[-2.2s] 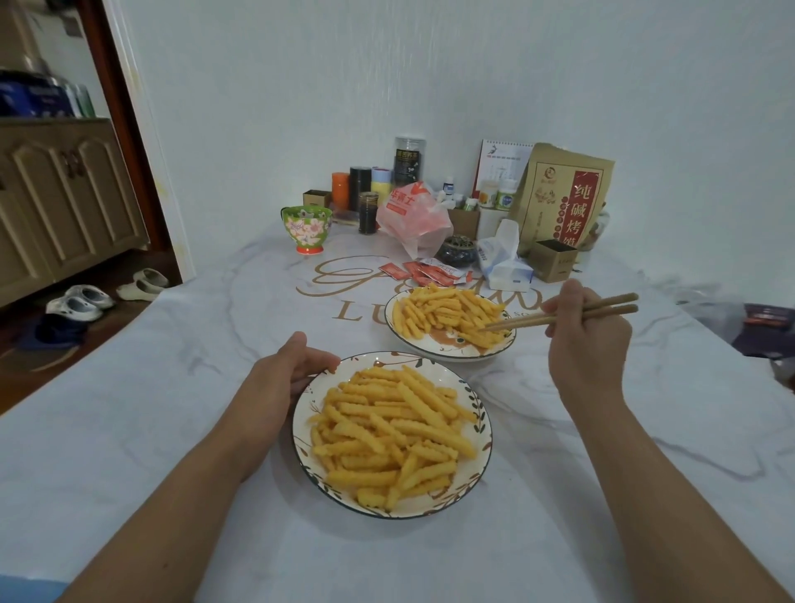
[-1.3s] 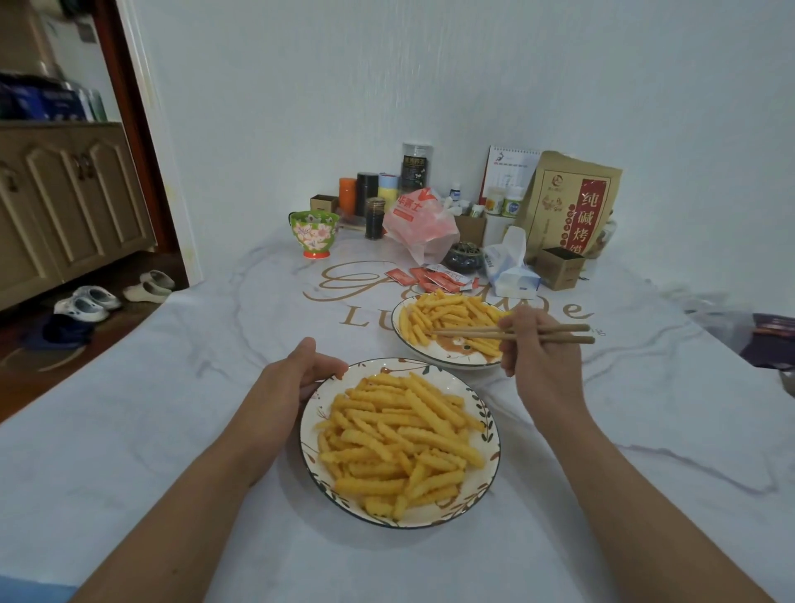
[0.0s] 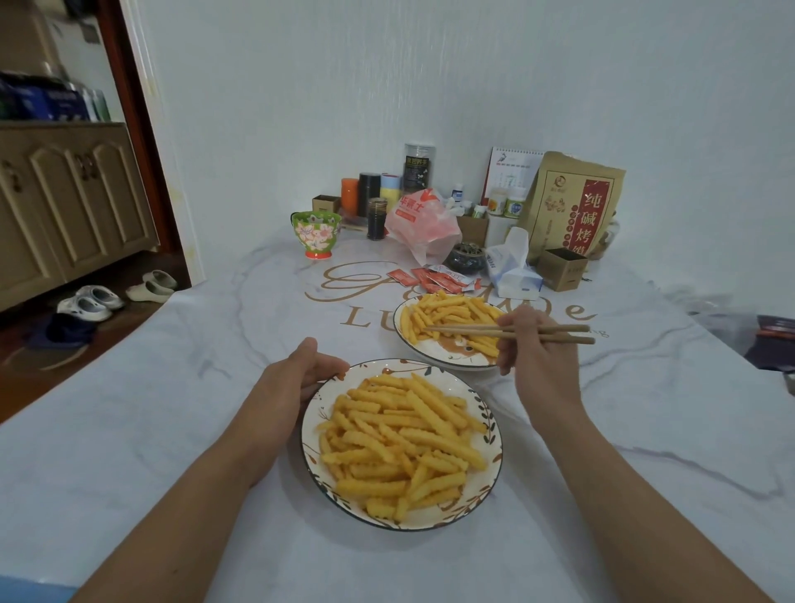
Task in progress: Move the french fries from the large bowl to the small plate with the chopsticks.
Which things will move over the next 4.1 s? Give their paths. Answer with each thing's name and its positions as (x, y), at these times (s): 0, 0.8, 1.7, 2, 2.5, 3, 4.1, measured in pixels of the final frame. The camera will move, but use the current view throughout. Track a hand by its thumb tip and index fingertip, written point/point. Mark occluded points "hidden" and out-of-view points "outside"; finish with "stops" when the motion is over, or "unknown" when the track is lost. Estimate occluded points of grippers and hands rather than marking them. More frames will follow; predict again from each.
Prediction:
pair of wooden chopsticks: (512, 332) (492, 333) (517, 336) (535, 324) (536, 323) (534, 323) (491, 334)
crinkle-cut french fry: hidden (415, 341) (383, 380) (386, 380) (386, 380) (386, 380) hidden
right hand: (523, 305)/(496, 327) (493, 303)/(474, 325) (537, 288)/(519, 327) (545, 293)/(519, 317) (565, 285)/(522, 316) (562, 283)/(532, 314) (488, 309)/(476, 332)

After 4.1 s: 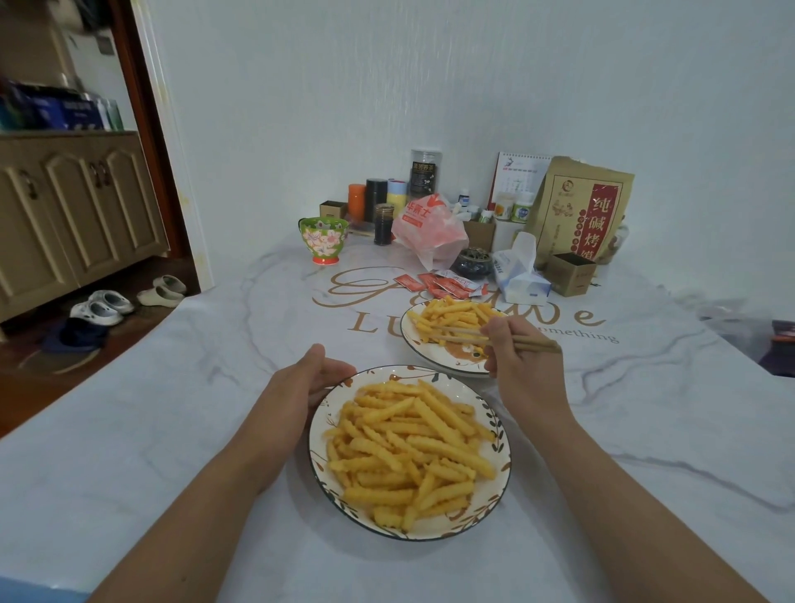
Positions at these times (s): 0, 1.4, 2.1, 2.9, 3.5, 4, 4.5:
pair of wooden chopsticks: (499, 341) (547, 324) (508, 327) (573, 316) (530, 332) (570, 323) (541, 354)
right hand: (496, 316)/(484, 339) (569, 295)/(537, 318) (523, 300)/(492, 324) (597, 285)/(566, 309) (538, 304)/(515, 323) (612, 290)/(563, 315) (573, 287)/(549, 338)

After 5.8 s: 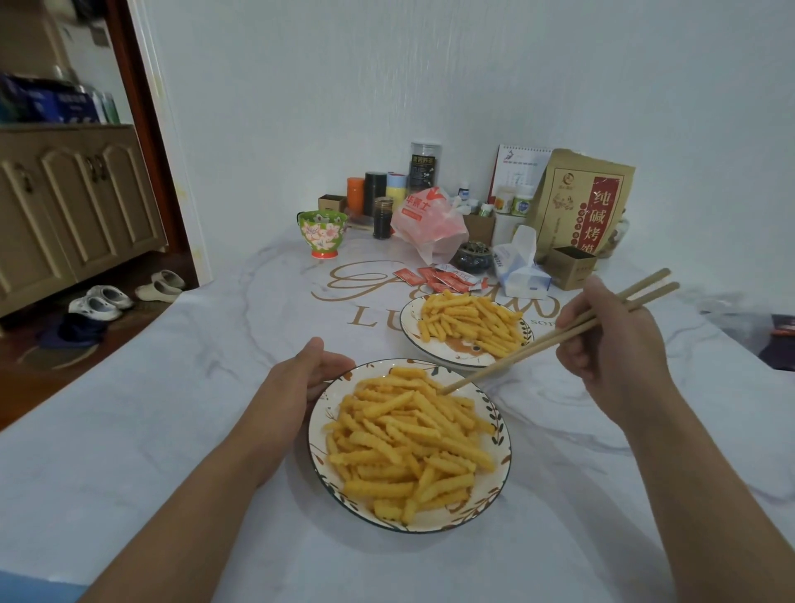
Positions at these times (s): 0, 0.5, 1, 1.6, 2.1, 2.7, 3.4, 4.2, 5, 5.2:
pair of wooden chopsticks: (559, 334) (573, 327) (580, 328) (584, 325) (590, 319) (601, 318) (512, 330) (534, 325) (572, 320) (557, 326)
right hand: (591, 276)/(567, 325) (584, 287)/(553, 318) (588, 289)/(559, 318) (596, 287)/(565, 313) (634, 279)/(584, 312) (628, 278)/(594, 310) (519, 303)/(498, 329) (548, 297)/(519, 323) (582, 288)/(552, 310) (562, 293)/(537, 316)

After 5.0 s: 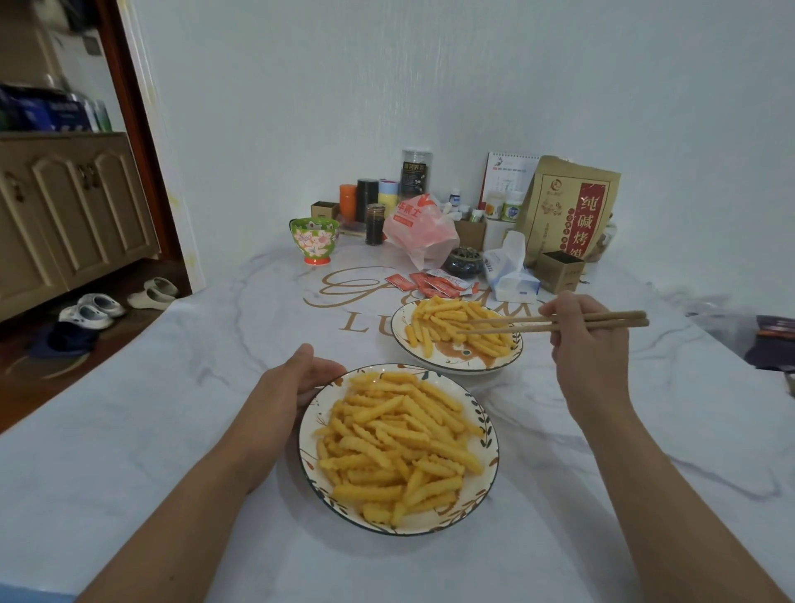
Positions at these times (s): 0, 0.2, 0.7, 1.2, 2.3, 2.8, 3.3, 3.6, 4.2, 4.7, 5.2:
pair of wooden chopsticks: (556, 323) (542, 329) (542, 323) (470, 342) (531, 333) (546, 320) (510, 334) (528, 326) (543, 331) (533, 335) (530, 334)
right hand: (566, 292)/(537, 314) (546, 297)/(522, 320) (581, 282)/(537, 315) (495, 302)/(473, 334) (583, 282)/(545, 321) (572, 290)/(545, 311) (508, 312)/(496, 335) (537, 295)/(512, 319) (567, 290)/(533, 321) (546, 298)/(522, 322) (555, 294)/(519, 325)

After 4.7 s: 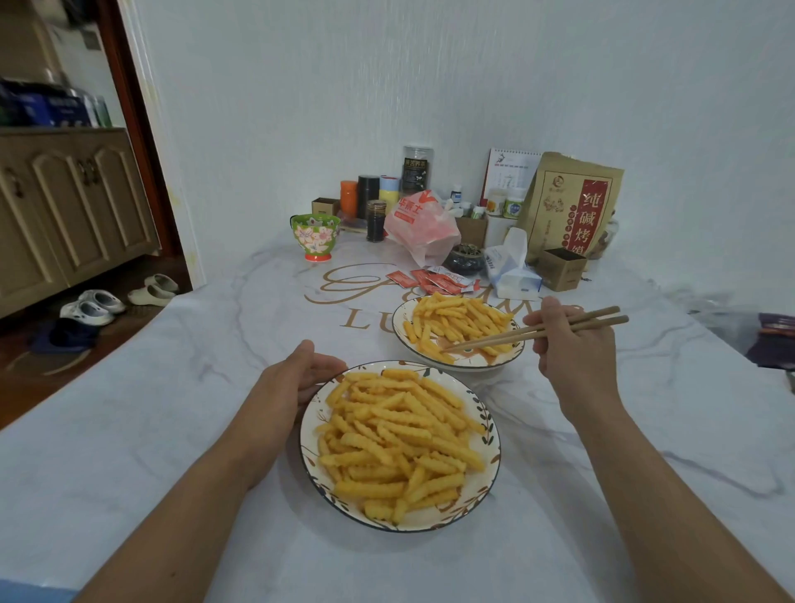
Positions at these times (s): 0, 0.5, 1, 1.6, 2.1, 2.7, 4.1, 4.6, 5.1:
pair of wooden chopsticks: (535, 332) (532, 331) (528, 357) (529, 333) (530, 341) (508, 347) (527, 336) (500, 331) (476, 331)
crinkle-cut french fry: (437, 353) (438, 355) (429, 445) (424, 451) stops
right hand: (548, 294)/(524, 319) (558, 291)/(521, 322) (561, 281)/(541, 333) (542, 299)/(518, 327) (570, 281)/(545, 320) (549, 284)/(526, 326) (560, 283)/(536, 323) (512, 305)/(491, 328) (475, 309)/(464, 328)

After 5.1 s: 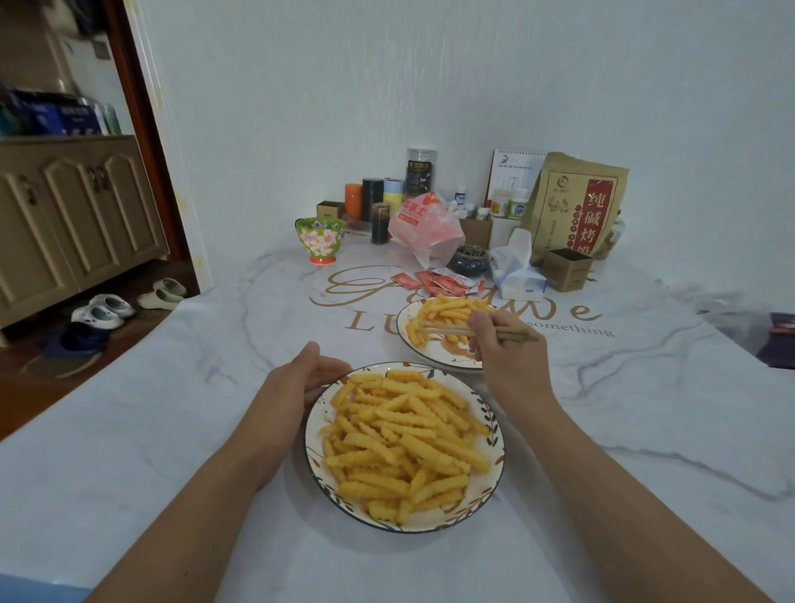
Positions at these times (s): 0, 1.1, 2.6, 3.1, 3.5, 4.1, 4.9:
pair of wooden chopsticks: (479, 332) (538, 329) (564, 336) (560, 325) (501, 335) (531, 333) (576, 322)
crinkle-cut french fry: (415, 334) (427, 365) (413, 376) stops
crinkle-cut french fry: hidden (425, 343) (463, 398) hidden hidden hidden hidden
right hand: (479, 310)/(468, 330) (584, 280)/(551, 316) (597, 278)/(574, 322) (573, 295)/(546, 317) (510, 307)/(493, 335) (554, 294)/(520, 325) (588, 288)/(557, 316)

